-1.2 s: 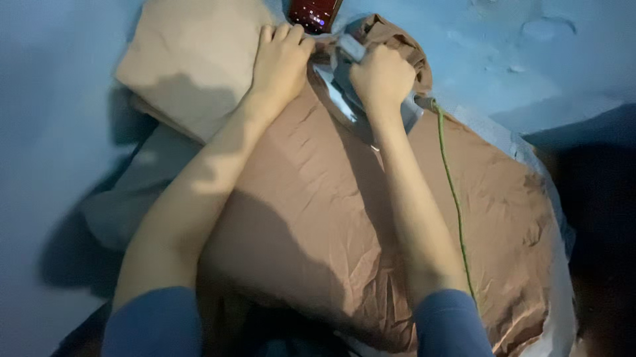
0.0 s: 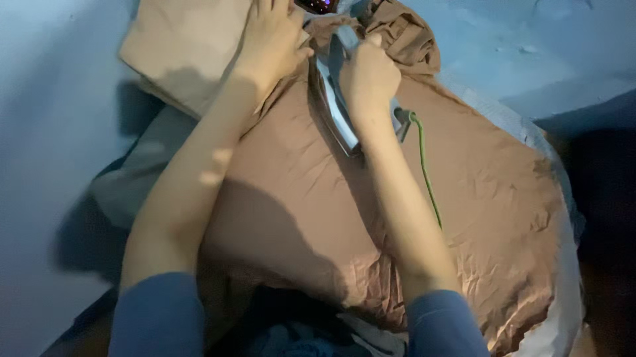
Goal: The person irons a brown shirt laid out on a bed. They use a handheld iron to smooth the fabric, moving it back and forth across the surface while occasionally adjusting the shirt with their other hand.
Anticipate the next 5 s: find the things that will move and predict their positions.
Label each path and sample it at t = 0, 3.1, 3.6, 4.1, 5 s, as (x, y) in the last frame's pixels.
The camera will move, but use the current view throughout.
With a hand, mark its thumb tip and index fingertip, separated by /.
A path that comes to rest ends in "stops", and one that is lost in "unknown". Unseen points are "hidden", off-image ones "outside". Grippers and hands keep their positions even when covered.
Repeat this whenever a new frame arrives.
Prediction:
light blue clothes iron with green cord: (352, 94) (308, 162) (357, 136) (412, 227) (431, 272)
right hand: (357, 57)/(372, 48) (310, 109)/(310, 121) (357, 80)/(355, 90) (411, 192)/(414, 188) (425, 250)/(439, 221)

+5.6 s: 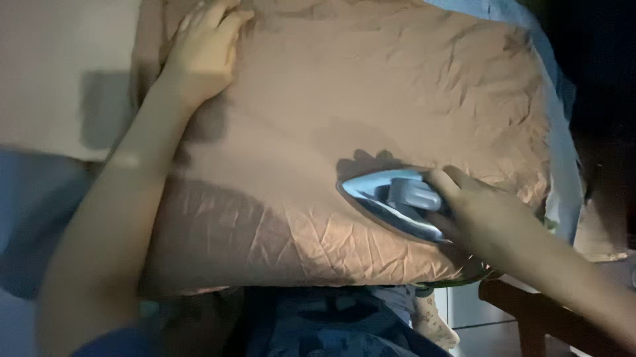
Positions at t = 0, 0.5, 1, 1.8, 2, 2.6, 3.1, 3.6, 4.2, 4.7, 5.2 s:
light blue clothes iron with green cord: (413, 205) (401, 124) (411, 17) (477, 14) (491, 18) (466, 41) (459, 99) (500, 26) (487, 136) (518, 42) (530, 25)
left hand: (229, 36)/(244, 16) (231, 32)/(243, 10) (226, 22)/outside (221, 31)/(228, 7) (222, 34)/(229, 10) (247, 17)/outside (238, 33)/(242, 15) (222, 38)/(227, 18) (226, 29)/(230, 6) (231, 32)/(234, 10) (244, 12)/outside
right hand: (420, 216)/(425, 179) (407, 106)/(416, 91) outside outside outside (496, 20)/outside (476, 75)/(492, 59) outside (500, 129)/(521, 110) outside outside

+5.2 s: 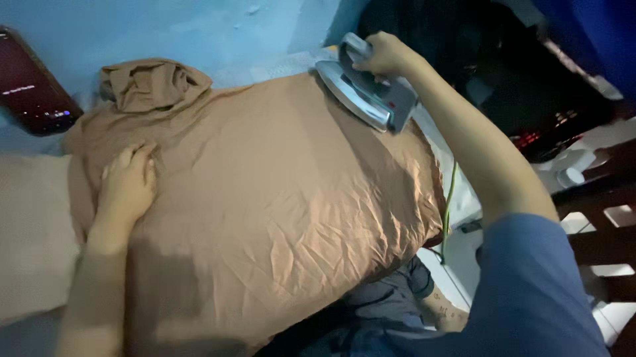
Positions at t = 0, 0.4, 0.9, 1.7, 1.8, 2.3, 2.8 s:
light blue clothes iron with green cord: (366, 89) (354, 158) (338, 124) (228, 172) (217, 172) (174, 136) (150, 131)
left hand: (150, 163)/(150, 146) (144, 160)/(146, 143) (149, 161)/(149, 147) (91, 153)/(78, 141) (65, 152)/(40, 133) (63, 142)/(53, 133) (59, 139)/(50, 127)
right hand: (359, 66)/(364, 51) (336, 126)/(343, 121) (332, 78)/(336, 87) (220, 156)/(212, 132) (206, 155)/(196, 130) (154, 116)/(147, 89) (125, 107)/(120, 81)

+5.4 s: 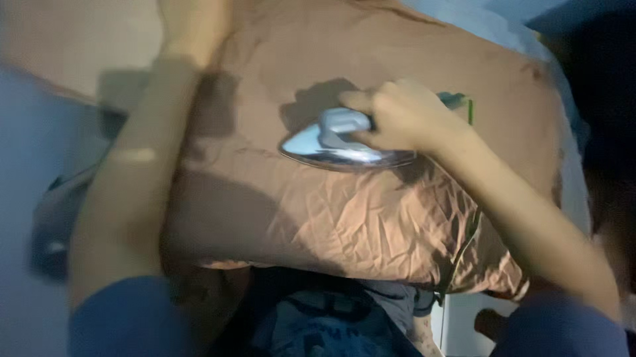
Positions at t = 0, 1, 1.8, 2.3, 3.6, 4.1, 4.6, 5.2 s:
light blue clothes iron with green cord: (356, 139) (498, 80) (562, 105) (567, 87) (420, 4) outside outside outside
right hand: (355, 136)/(347, 108) (508, 46)/(522, 28) (599, 66)/(623, 59) (602, 64)/(627, 38) outside outside outside outside

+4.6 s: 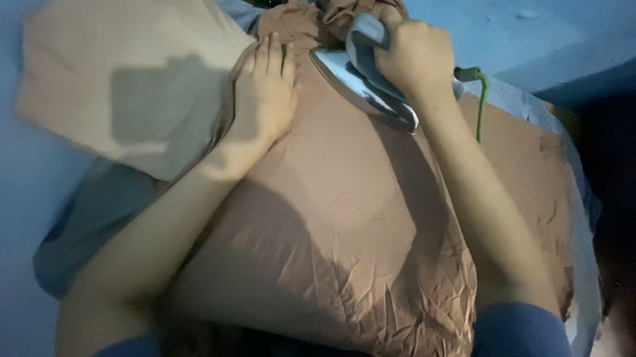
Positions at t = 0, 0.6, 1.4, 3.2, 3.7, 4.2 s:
light blue clothes iron with green cord: (378, 77) (345, 71) (340, 88) (335, 150) (378, 191) (340, 144)
left hand: (296, 81)/(282, 44) (252, 51)/(246, 35) (267, 49)/(264, 37) unknown
right hand: (381, 44)/(387, 23) (349, 33)/(348, 8) (338, 57)/(341, 34) (334, 124)/(340, 109) (379, 175)/(382, 157) (345, 121)/(344, 100)

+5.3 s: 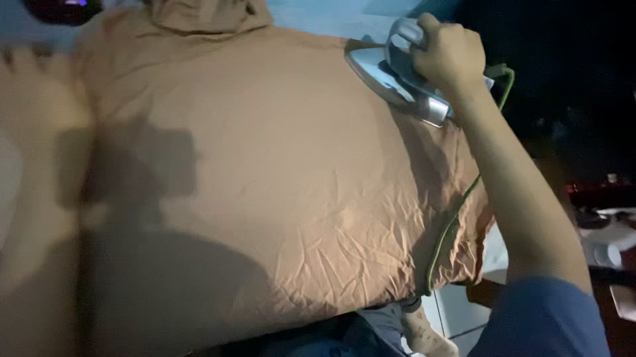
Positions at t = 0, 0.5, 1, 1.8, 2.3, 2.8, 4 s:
light blue clothes iron with green cord: (411, 77) (448, 72) (428, 82) (407, 161) (428, 152) (451, 142) (487, 196)
left hand: (68, 90)/(60, 82) (81, 106)/(77, 100) (186, 97)/(175, 72) (238, 164)/(241, 134) (239, 166)/(241, 139) (235, 159)/(238, 134) (205, 182)/(202, 155)
right hand: (419, 45)/(420, 22) (466, 35)/(468, 22) (448, 69)/(453, 48) (417, 139)/(426, 125) unknown

